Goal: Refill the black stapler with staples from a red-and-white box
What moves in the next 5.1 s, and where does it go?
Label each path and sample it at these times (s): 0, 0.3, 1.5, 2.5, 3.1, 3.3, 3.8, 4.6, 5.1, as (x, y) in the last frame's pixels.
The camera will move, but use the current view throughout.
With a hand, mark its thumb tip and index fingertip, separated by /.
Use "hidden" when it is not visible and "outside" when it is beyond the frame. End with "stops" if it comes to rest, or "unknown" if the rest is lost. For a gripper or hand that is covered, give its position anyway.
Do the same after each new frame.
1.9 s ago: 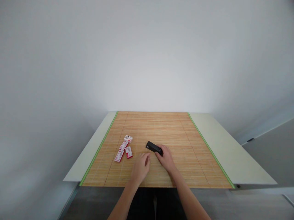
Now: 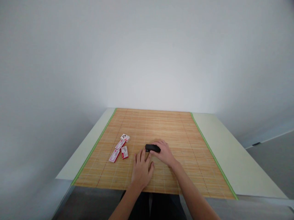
black stapler: (153, 149) (150, 147) (161, 148) stops
red-and-white staple box: (124, 152) (124, 152) (129, 154) (156, 167) (151, 168) (151, 168) (150, 167) (156, 166) (157, 167)
left hand: (151, 163)/(153, 153) (151, 163)/(153, 152) (130, 159)/(131, 152) (148, 171)/(148, 164) (147, 171)/(147, 164) (147, 171)/(147, 164) (147, 171)/(148, 163) (148, 170)/(148, 163) (151, 172)/(151, 163)
right hand: (152, 151)/(152, 145) (147, 150)/(148, 145) (174, 166)/(173, 161) (163, 171)/(161, 163) (153, 167)/(152, 167) (152, 167)/(151, 166) (152, 166)/(152, 167) (165, 167)/(164, 165) (163, 172)/(161, 164)

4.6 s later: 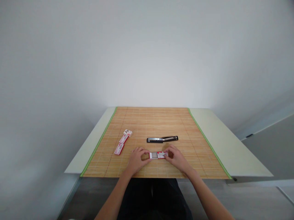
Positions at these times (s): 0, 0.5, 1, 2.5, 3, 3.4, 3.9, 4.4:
black stapler: (162, 140) (162, 140) (162, 140) (166, 148) (164, 148) (164, 148) (156, 147) (166, 147)
left hand: (151, 160)/(150, 154) (154, 160)/(153, 153) (151, 149)/(150, 142) (154, 152)/(154, 147) unknown
right hand: (166, 155)/(165, 154) (165, 160)/(163, 154) (160, 156)/(159, 152) (160, 149)/(159, 147) (168, 149)/(166, 141) (174, 146)/(173, 141) (156, 150)/(153, 145) (165, 145)/(165, 142)

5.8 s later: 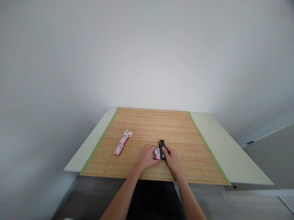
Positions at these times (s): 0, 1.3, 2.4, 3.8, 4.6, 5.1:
red-and-white staple box: (119, 149) (154, 152) (157, 153) hidden hidden hidden
red-and-white staple box: (124, 139) (124, 139) (128, 145) (158, 152) stops
staple packaging with white hang tab: (128, 133) (128, 133) (128, 133) (135, 135) (157, 143) (157, 142)
left hand: (160, 161)/(159, 149) (155, 159)/(155, 147) (134, 149)/(129, 140) (138, 138)/(136, 132) (155, 141)/(155, 138) (157, 147)/(157, 142)
right hand: (164, 148)/(162, 146) (167, 149)/(165, 145) (168, 148)/(165, 145) (166, 149)/(165, 145) (160, 159)/(164, 147) (162, 160)/(164, 146)

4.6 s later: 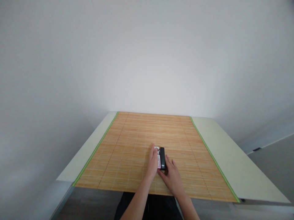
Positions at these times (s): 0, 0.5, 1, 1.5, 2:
black stapler: (163, 158) (164, 158) (194, 157) stops
red-and-white staple box: (158, 163) (160, 162) (192, 161) stops
staple packaging with white hang tab: (157, 150) (157, 150) (186, 149) stops
left hand: (155, 148)/(155, 145) (157, 155)/(157, 150) (191, 158)/(189, 149) (191, 158)/(191, 149) unknown
right hand: (160, 170)/(164, 155) (162, 170)/(165, 155) (194, 168)/(193, 155) (195, 167)/(194, 155) (196, 168)/(196, 154)

